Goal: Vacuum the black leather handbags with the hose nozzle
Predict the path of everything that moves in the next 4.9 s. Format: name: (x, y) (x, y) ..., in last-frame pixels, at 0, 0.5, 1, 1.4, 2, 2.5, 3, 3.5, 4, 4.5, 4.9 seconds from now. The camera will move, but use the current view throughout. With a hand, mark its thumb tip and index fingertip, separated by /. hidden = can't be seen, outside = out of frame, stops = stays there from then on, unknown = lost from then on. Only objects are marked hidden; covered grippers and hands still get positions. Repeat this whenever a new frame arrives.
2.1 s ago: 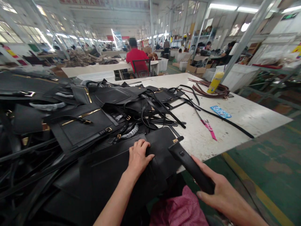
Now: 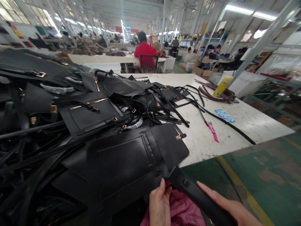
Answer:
black vacuum hose nozzle: (200, 196) (204, 188) (193, 180) (180, 164) (171, 156) (172, 133) (155, 130) (162, 122) (157, 128) (165, 122) (164, 131)
black leather handbag with gold zipper: (134, 164) (134, 165) (133, 162) (134, 162) (135, 162) (138, 158) (141, 153) (144, 151) (143, 152) (144, 150) (142, 153)
left hand: (165, 179)/(168, 180) (168, 179)/(166, 179) (164, 174)/(163, 172) (163, 173)/(160, 174) (162, 172)/(158, 175) (143, 142)/(143, 134) (141, 130)/(146, 127) (139, 130)/(146, 124) (140, 131)/(147, 125) (143, 128)/(148, 124) (145, 129)/(149, 127)
right hand: outside/(193, 181) (219, 224)/(201, 178) (208, 211)/(188, 168) (195, 191)/(178, 154) (182, 176)/(167, 146) (177, 149)/(173, 125) (160, 144)/(155, 122) (166, 134)/(161, 114) (163, 141)/(155, 119) (169, 133)/(162, 113) (174, 143)/(159, 121)

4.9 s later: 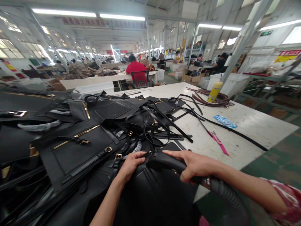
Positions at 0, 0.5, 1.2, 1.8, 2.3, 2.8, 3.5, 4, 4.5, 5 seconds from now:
black vacuum hose nozzle: (170, 164) (222, 206) (224, 204) (216, 207) (190, 194) (184, 194) (186, 196) (158, 164) (147, 173) outside
black leather handbag with gold zipper: (148, 191) (156, 191) (155, 201) (153, 204) (153, 203) (150, 202) (145, 197) (142, 197) (133, 224) (143, 225)
left hand: (148, 160)/(151, 155) (152, 163)/(157, 156) (168, 178)/(168, 179) (168, 182)/(170, 183) (158, 175)/(167, 179) (156, 172)/(164, 176) (142, 162)/(147, 157) (136, 152)/(142, 149) (88, 194)/(91, 179) outside
right hand: (186, 183)/(163, 151) outside/(212, 189) outside/(215, 188) outside/(209, 189) outside/(187, 180) outside/(183, 183) outside/(183, 182) (169, 189)/(155, 153) (156, 195)/(145, 158) outside

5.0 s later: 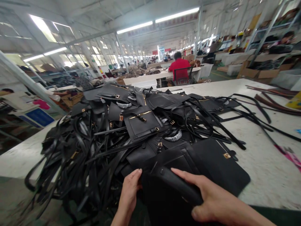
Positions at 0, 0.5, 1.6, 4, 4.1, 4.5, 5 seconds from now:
black vacuum hose nozzle: (178, 185) (173, 188) (188, 185) outside outside (287, 224) (269, 210)
black leather handbag with gold zipper: (186, 176) (188, 177) (185, 193) (186, 181) (187, 178) stops
left hand: (144, 170)/(145, 176) (145, 171)/(145, 174) (147, 196)/(147, 193) (202, 167)/(205, 163) (211, 168)/(207, 163) (203, 163)/(204, 160) (195, 162)/(203, 158)
right hand: (198, 217)/(173, 169) (188, 217)/(166, 171) (201, 217)/(183, 169) outside/(272, 209) unknown

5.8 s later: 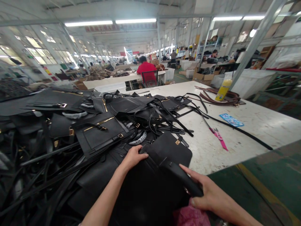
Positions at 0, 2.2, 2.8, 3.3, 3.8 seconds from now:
black vacuum hose nozzle: (182, 178) (208, 203) (181, 178) (165, 161) (163, 182)
black leather handbag with gold zipper: (148, 176) hidden (152, 188) (159, 192) (149, 195)
right hand: (197, 204)/(181, 165) outside/(201, 191) unknown

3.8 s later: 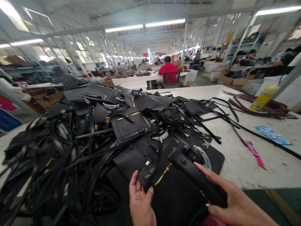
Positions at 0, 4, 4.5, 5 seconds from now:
black vacuum hose nozzle: (196, 176) hidden (215, 180) (165, 190)
black leather handbag with gold zipper: (176, 185) (182, 123) stops

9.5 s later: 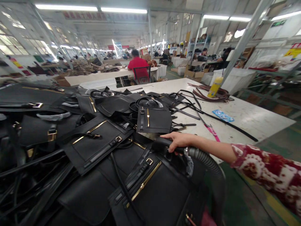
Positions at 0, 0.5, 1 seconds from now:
black vacuum hose nozzle: (167, 146) (230, 176) (217, 213)
right hand: (170, 153)/(158, 137) (254, 208)/(227, 163) outside/(204, 196)

